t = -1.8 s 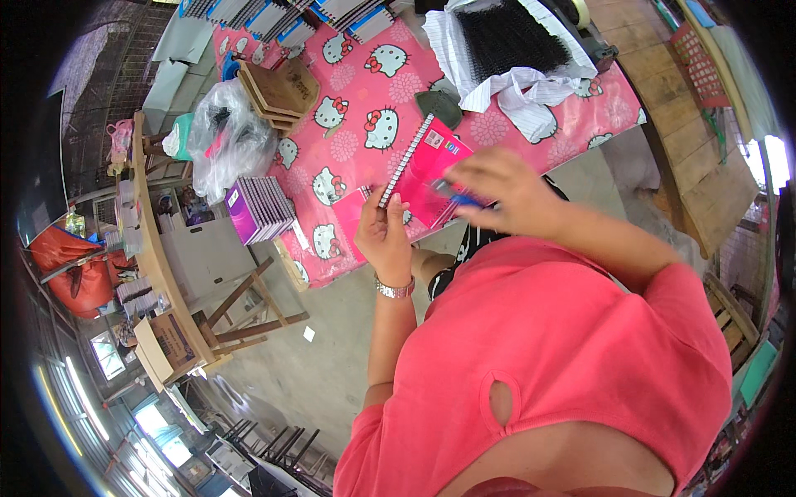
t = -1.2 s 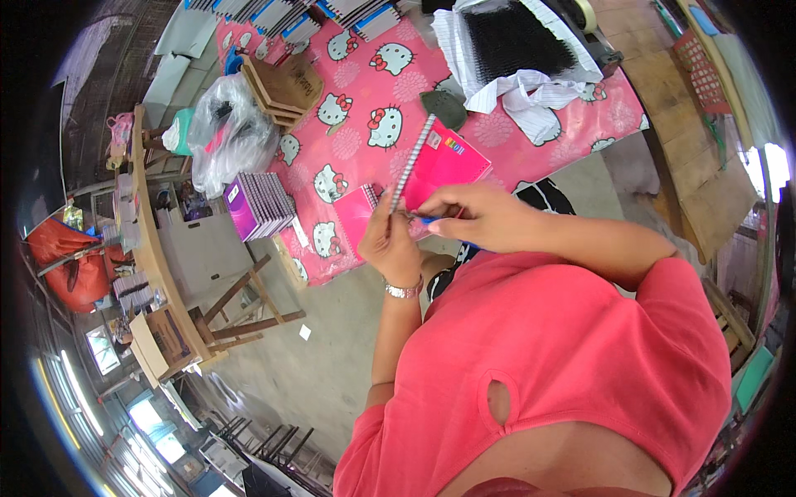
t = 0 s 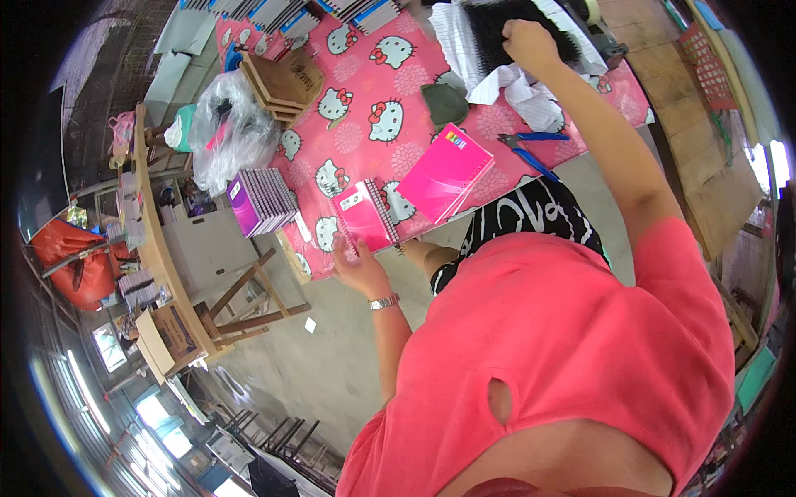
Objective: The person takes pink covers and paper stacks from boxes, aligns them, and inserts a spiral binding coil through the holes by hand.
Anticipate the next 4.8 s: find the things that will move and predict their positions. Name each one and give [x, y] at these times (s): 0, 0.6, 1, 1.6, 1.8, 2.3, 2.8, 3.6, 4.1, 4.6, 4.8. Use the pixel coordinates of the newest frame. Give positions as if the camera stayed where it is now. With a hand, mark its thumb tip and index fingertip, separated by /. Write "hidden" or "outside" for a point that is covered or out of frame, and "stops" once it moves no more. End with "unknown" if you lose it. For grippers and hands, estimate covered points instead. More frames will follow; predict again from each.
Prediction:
dark green rubber pad: [445, 103] [445, 103] [445, 103] [445, 103] [445, 103] [440, 97] [470, 142] [429, 154] [419, 136] [401, 163] [434, 95]
pink notebook: [445, 171] [436, 167] [437, 171] [423, 169] [424, 171] [411, 186] [429, 183] [431, 186] [433, 184] [430, 182] [429, 175]
black spiral binding coil: hidden hidden [490, 148] [486, 156] [483, 162] [505, 187] [479, 174] [448, 170] [445, 170] [433, 171] [430, 164]
left hand: [360, 241]/[343, 238] [435, 202]/[439, 174] [434, 170]/[424, 156] [456, 165]/[448, 146] [454, 170]/[446, 152] [440, 183]/[432, 168] [455, 183]/[434, 163] [413, 184]/[401, 174] [412, 184]/[400, 171] [408, 183]/[392, 172] [409, 177]/[394, 168]
right hand: [506, 44]/[508, 33] [487, 65]/[466, 50] [479, 139]/[463, 134] [480, 156]/[461, 133] [475, 159]/[455, 136] [461, 118]/[445, 103] [482, 164]/[462, 142] [449, 171]/[425, 159] [432, 160]/[413, 146] [414, 163]/[403, 155] [439, 118]/[420, 96]

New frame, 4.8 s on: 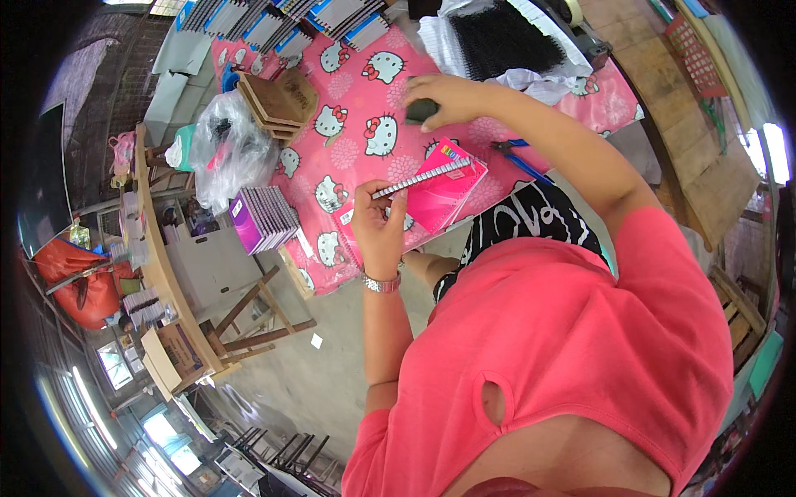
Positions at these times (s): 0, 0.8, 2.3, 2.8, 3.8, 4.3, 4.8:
blue-handled cutting pliers: [514, 153] [425, 222] [519, 155] stops
pink notebook: [423, 189] [425, 174] [369, 237] [362, 231] stops
pink notebook: [451, 184] [451, 184] [451, 184] [451, 184] [438, 174] [432, 170] [414, 179]
black spiral binding coil: [422, 178] [419, 169] [380, 231] [381, 231] hidden hidden hidden
black spiral binding coil: hidden hidden hidden hidden [466, 162] [465, 162] [459, 176]
left hand: [403, 192]/[388, 184] [392, 204]/[384, 191] [354, 216]/[348, 205] [365, 241]/[345, 222] [427, 187]/[422, 171] [436, 178]/[424, 164] [442, 184]/[435, 169]
right hand: [429, 132]/[409, 112] [433, 238]/[413, 201] [495, 130]/[496, 115] [498, 52]/[502, 40] [472, 158]/[451, 152] [470, 173]/[458, 164] [442, 140]/[432, 128]

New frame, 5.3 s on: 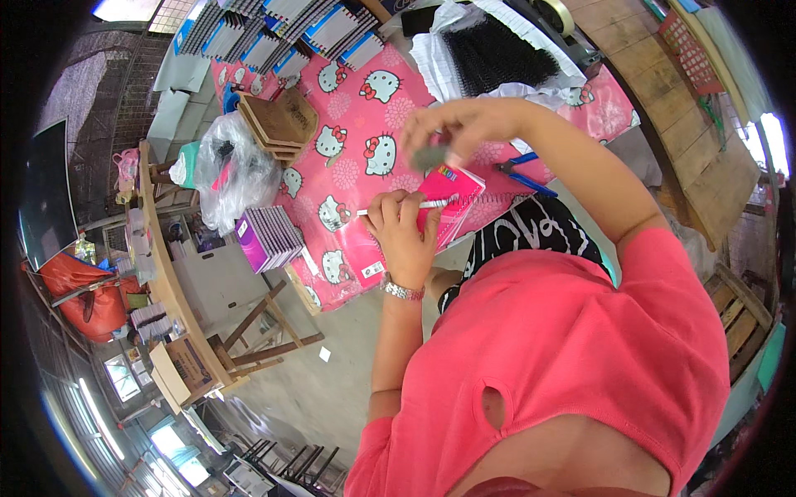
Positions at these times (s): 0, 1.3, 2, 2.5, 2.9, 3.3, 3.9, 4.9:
blue-handled cutting pliers: [520, 170] [520, 170] [523, 172] [436, 233] [512, 158] stops
dark green rubber pad: [430, 154] [425, 188] [429, 127] stops
pink notebook: [413, 211] [432, 213] [427, 201] [407, 186] [333, 253] [334, 245] [365, 248] [364, 250]
pink notebook: [453, 189] [453, 189] [453, 189] [453, 189] [453, 189] [453, 189] [453, 189] [441, 205]
black spiral binding coil: [479, 199] [446, 198] [422, 187] [408, 178] [338, 243] [317, 231] [386, 245] hidden
left hand: [435, 209]/[419, 194] [418, 214]/[401, 204] [397, 214]/[392, 202] [401, 223]/[392, 212] [325, 266]/[316, 257] [298, 262]/[292, 250] [363, 282]/[353, 279] [423, 207]/[420, 192]
right hand: [451, 179]/[410, 160] [450, 197]/[413, 199] [520, 187]/[519, 154] [444, 251]/[427, 216] [506, 169]/[503, 144] [494, 59]/[497, 44] [496, 49]/[496, 36] [464, 187]/[451, 180]

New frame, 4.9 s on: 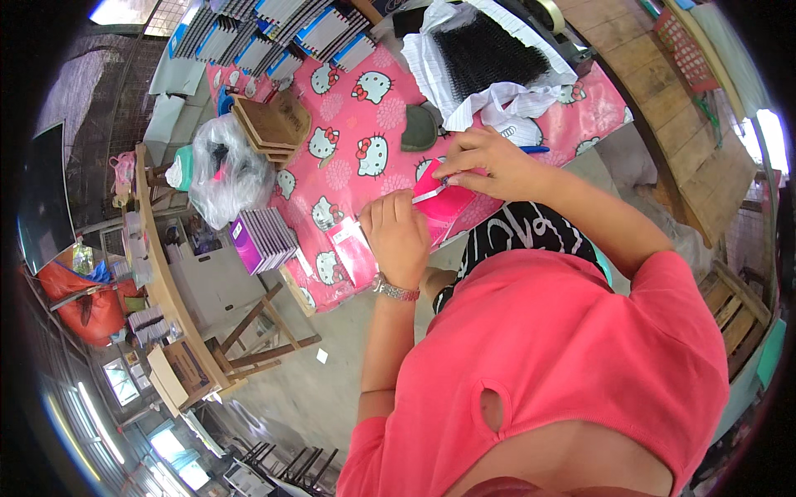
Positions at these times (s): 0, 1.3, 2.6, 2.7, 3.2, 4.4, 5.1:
dark green rubber pad: [420, 128] [420, 128] [427, 132] [422, 126] [422, 126] [450, 180] [430, 171]
pink notebook: [429, 204] [416, 203] [423, 211] [415, 215] [412, 214] [421, 213] [427, 212]
black spiral binding coil: [458, 183] [453, 185] [472, 195] [466, 196] [429, 199] [464, 199] [445, 197]
left hand: [415, 207]/[411, 192] [443, 197]/[435, 180] [434, 207]/[417, 195] [428, 209]/[412, 200] [430, 208]/[411, 197] [436, 211]/[415, 199] [410, 211]/[400, 199]
right hand: [455, 186]/[442, 179] [458, 189]/[455, 170] [429, 154]/[416, 126] [432, 181]/[431, 157] [447, 202]/[443, 193] [473, 191]/[433, 181] [448, 195]/[418, 187]

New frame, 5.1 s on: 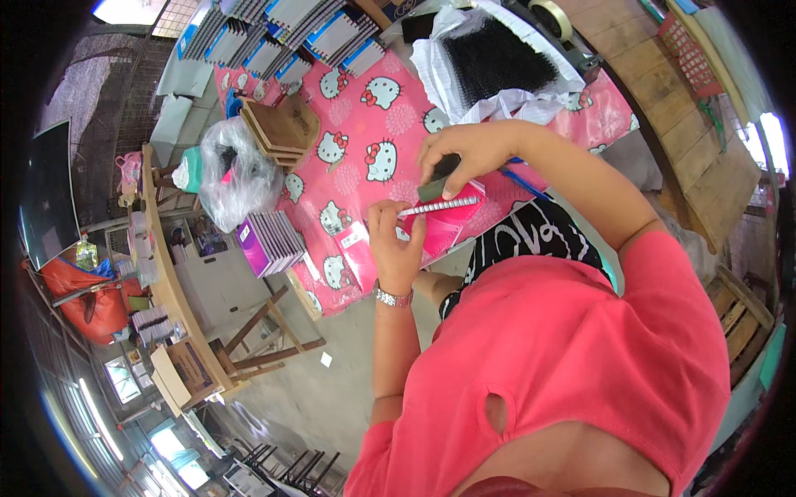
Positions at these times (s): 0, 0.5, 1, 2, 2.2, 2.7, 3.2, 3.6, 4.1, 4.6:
blue-handled cutting pliers: [519, 178] [519, 178] [519, 178] [436, 244] [430, 244] [440, 243] [514, 172] stops
dark green rubber pad: [439, 178] [421, 185] [432, 122] stops
pink notebook: [435, 219] [435, 218] [432, 209] [436, 198] [437, 194] [403, 205] [372, 254] [367, 254] stops
pink notebook: [448, 232] [448, 232] [448, 232] [448, 232] [448, 232] [448, 232] [448, 232] [448, 232] [448, 232] [441, 203]
black spiral binding coil: [453, 204] [454, 204] [430, 198] [427, 197] [427, 193] [409, 195] [386, 251] stops
left hand: [418, 217]/[408, 205] [420, 217]/[404, 206] [413, 217]/[401, 208] [401, 225]/[396, 215] [405, 226]/[397, 213] [373, 239]/[366, 220] [349, 233]/[343, 220] [366, 260]/[344, 245] [361, 258]/[341, 242] [457, 229]/[457, 210]
right hand: [456, 202]/[426, 193] [438, 203]/[416, 196] [439, 141]/[426, 124] [455, 259]/[431, 225] [448, 259]/[425, 225] [457, 254]/[432, 226] [486, 112]/[489, 101] [477, 75]/[480, 63] [484, 55]/[480, 43] [481, 124]/[468, 113]

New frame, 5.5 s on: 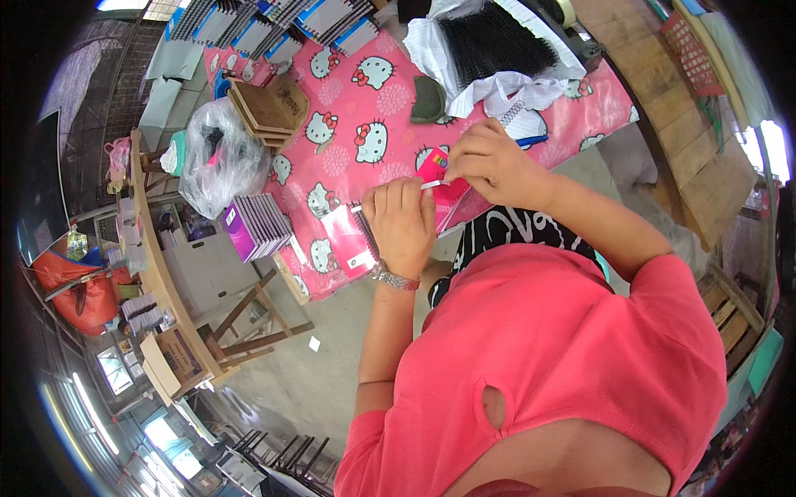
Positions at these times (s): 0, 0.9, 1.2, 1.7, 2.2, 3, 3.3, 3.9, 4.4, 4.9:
dark green rubber pad: [428, 99] [428, 99] [428, 99] [423, 105] [387, 147] [375, 125] [377, 123] [380, 121] [380, 122] [371, 132]
pink notebook: [425, 193] [422, 196] [422, 194] [413, 198] [413, 208] [418, 199] [419, 201] [418, 195] [419, 199] [417, 192]
black spiral binding coil: [450, 180] [460, 183] [461, 180] [465, 182] [472, 189] [478, 178] [484, 170] [480, 166] [483, 171] [480, 164]
left hand: [426, 192]/[418, 181] [433, 195]/[426, 182] [441, 191]/[431, 175] [439, 195]/[429, 180] [433, 202]/[415, 190] [446, 192]/[419, 184] [463, 188]/[433, 182] [468, 180]/[437, 171] [467, 184]/[439, 179] [466, 179]/[438, 170]
right hand: [465, 177]/[454, 179] [463, 181]/[447, 177] [463, 188]/[444, 168] [427, 119]/[417, 104] [421, 134]/[415, 127] [393, 147]/[369, 122] [396, 137]/[384, 114] [403, 128]/[392, 109] [404, 129]/[389, 109] [397, 129]/[385, 113]

